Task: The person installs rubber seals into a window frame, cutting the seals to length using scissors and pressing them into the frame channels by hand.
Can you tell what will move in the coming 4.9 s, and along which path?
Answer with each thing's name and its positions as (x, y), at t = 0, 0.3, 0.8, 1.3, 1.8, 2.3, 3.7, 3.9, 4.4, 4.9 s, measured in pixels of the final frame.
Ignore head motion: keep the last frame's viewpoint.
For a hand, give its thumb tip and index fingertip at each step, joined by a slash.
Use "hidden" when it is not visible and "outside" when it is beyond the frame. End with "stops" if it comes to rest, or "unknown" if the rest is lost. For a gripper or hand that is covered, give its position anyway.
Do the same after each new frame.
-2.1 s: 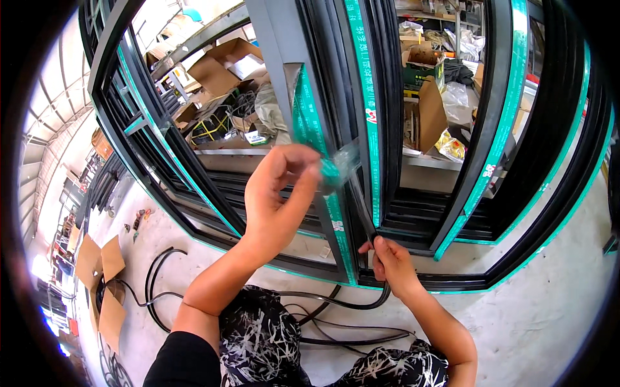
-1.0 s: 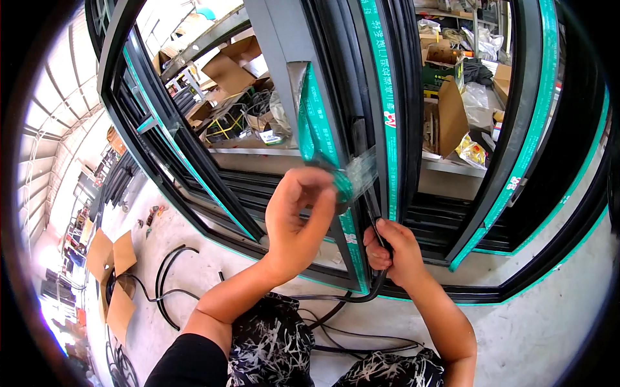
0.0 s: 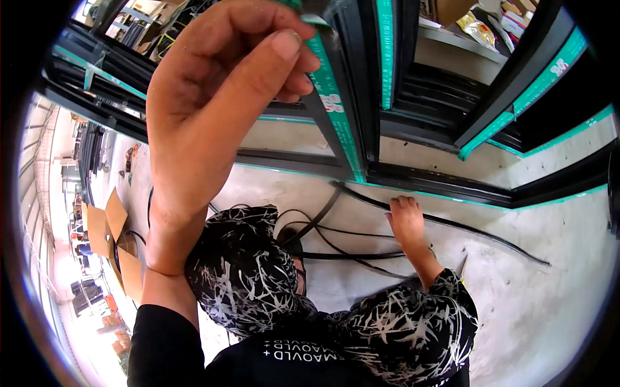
black rubber seal strip: (438, 220) (438, 235) (444, 207) (421, 142) (371, 15) (375, 39) hidden hidden hidden hidden
left hand: (270, 40)/(288, 23) (246, 51)/(262, 26) (256, 49)/(267, 40) (218, 33)/(232, 17) unknown
right hand: (389, 214)/(393, 208) (396, 212)/(401, 209) (433, 192)/(438, 176) (389, 116)/(402, 107) (358, 29)/(371, 30) (353, 48)/(366, 38) unknown

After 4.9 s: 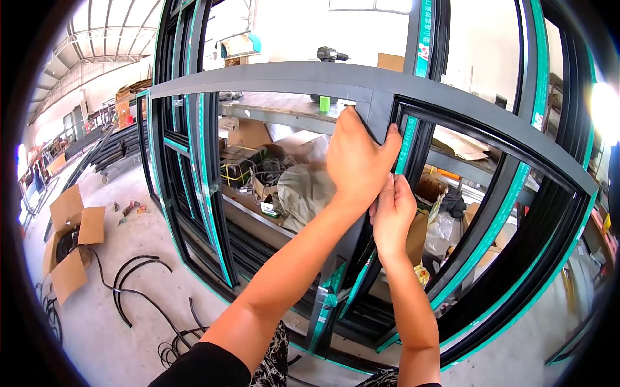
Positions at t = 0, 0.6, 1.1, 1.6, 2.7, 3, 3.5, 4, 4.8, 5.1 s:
black rubber seal strip: (369, 232) (370, 238) (363, 248) (365, 250) (359, 257) (362, 253) (358, 254) (357, 252) (343, 278) (343, 279)
left hand: (393, 130)/(358, 120) (392, 129)/(360, 123) (383, 140)/(348, 120) (380, 169)/(341, 142) (369, 203)/(335, 170) (365, 225)/(332, 193) (358, 233)/(323, 204) (366, 199)/(333, 174) (346, 264)/(316, 241) (343, 268)/(311, 245)
right hand: (387, 174)/(377, 190) (387, 174)/(387, 182) (371, 212)/(374, 208) (373, 212)/(373, 208) (359, 253)/(362, 248) (363, 253)/(365, 252) (358, 262)/(362, 257) (353, 269)/(359, 258) (335, 315)/(344, 306) (334, 314)/(347, 305)

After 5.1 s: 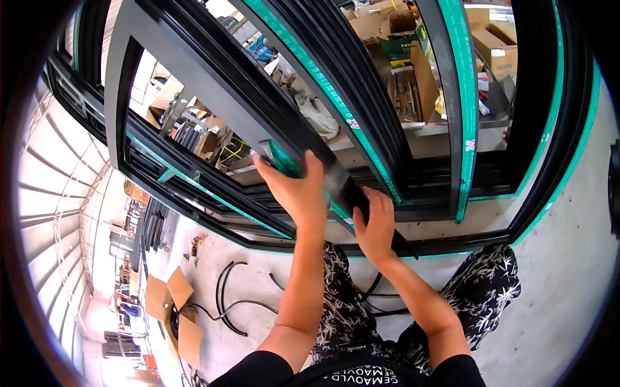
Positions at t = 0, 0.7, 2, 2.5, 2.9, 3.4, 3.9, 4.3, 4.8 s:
left hand: (309, 151)/(259, 153) (322, 165)/(275, 165) (346, 191)/(294, 187) (339, 188)/(291, 187) (339, 190)/(291, 187) (346, 193)/(304, 187) (353, 198)/(307, 192) (355, 205)/(317, 202) (345, 193)/(309, 192)
right hand: (360, 208)/(367, 190) (337, 216)/(347, 190) (354, 220)/(355, 199) (352, 220)/(352, 199) (353, 204)/(342, 182) (344, 205)/(334, 180) (396, 192)/(393, 182) (367, 221)/(372, 213) (366, 219)/(371, 211)

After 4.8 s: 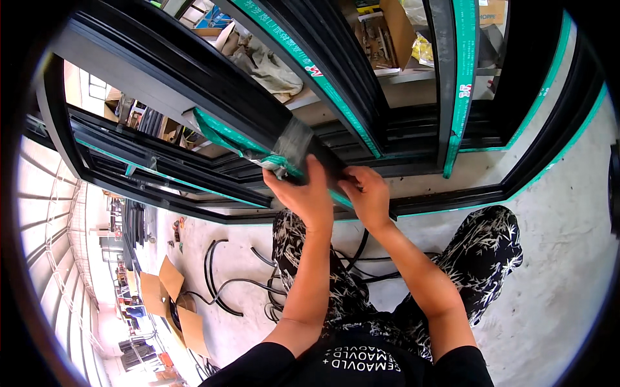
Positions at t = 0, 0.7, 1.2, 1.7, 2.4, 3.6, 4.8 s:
black rubber seal strip: (298, 132) (294, 134) (289, 133) (283, 136) (291, 130) (237, 138) (245, 134)
left hand: (311, 156)/(269, 160) (329, 171)/(285, 171) (337, 178)/(304, 179) (345, 186)/(314, 188) (354, 189)/(320, 187) (363, 204)/(363, 203) (343, 194)/(349, 190)
right hand: (341, 183)/(347, 173) (354, 190)/(357, 184) (352, 191)/(355, 183) (353, 191)/(354, 184) (377, 184)/(374, 176) (379, 211)/(372, 214) (364, 200)/(362, 210)

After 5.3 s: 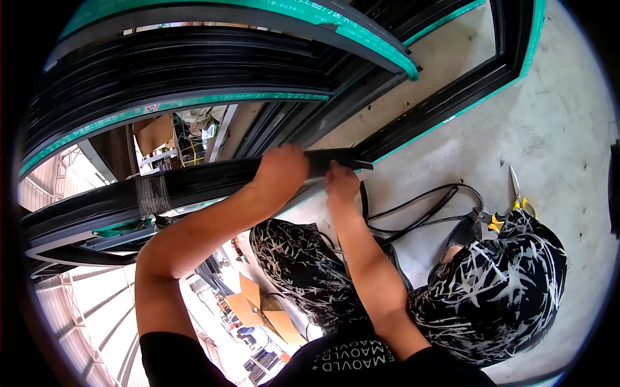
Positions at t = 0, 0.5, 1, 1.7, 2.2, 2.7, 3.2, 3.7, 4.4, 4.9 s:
black rubber seal strip: (170, 185) (168, 184) (173, 172) (223, 121) (162, 150) (157, 169) (179, 172) (181, 171) stops
yellow-handled scissors: (519, 198) (519, 198) (519, 198) (518, 200) (518, 201) (503, 206) (401, 208) (395, 203) (395, 212) (407, 212)
left hand: (290, 171)/(292, 167) (349, 170)/(352, 168) (363, 169)/(361, 170) (369, 163)/(369, 161) (350, 160)/(350, 153) (350, 168)/(351, 161) (382, 171)/(381, 158) (389, 180)/(390, 166) (390, 188)/(391, 174) (386, 189)/(386, 172)
right hand: (334, 159)/(333, 168) (368, 182)/(360, 187) (366, 194)/(362, 201) (507, 175)/(510, 173) (523, 215)/(529, 195) (496, 212)/(503, 199) (395, 213)/(392, 202) (387, 209)/(388, 195) (383, 214)/(386, 207) (393, 217)/(401, 205)

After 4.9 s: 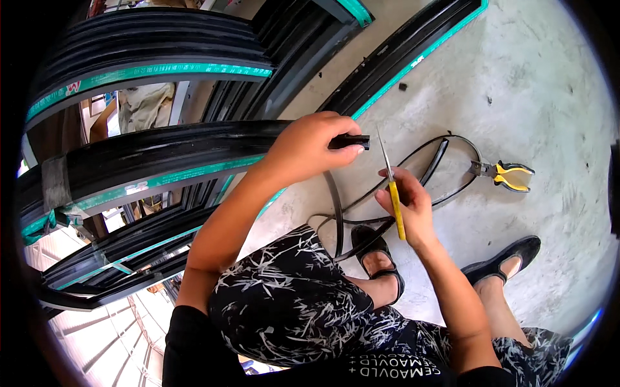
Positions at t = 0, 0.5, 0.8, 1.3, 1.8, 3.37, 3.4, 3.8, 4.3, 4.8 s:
black rubber seal strip: (97, 160) (101, 159) (99, 161) (100, 160) (92, 148) (92, 186) stops
yellow-handled scissors: (391, 181) (390, 186) (388, 186) (455, 135) (468, 116) stops
left hand: (356, 153)/(352, 134) (351, 168)/(354, 149) (350, 167)/(350, 149) (354, 154)/(357, 137) (295, 134)/(302, 130) (269, 146)/(269, 148) (270, 145)/(270, 148) (278, 153)/(279, 150) (273, 145)/(275, 146) (278, 149)/(277, 149)
right hand: (374, 194)/(381, 179) (376, 205)/(386, 172) (374, 200)/(384, 173) (447, 154)/(463, 129) (477, 135)/(472, 120) (293, 143)/(282, 156) (293, 142)/(283, 155) (296, 146)/(286, 159) (291, 148)/(283, 158) (294, 148)/(284, 154)

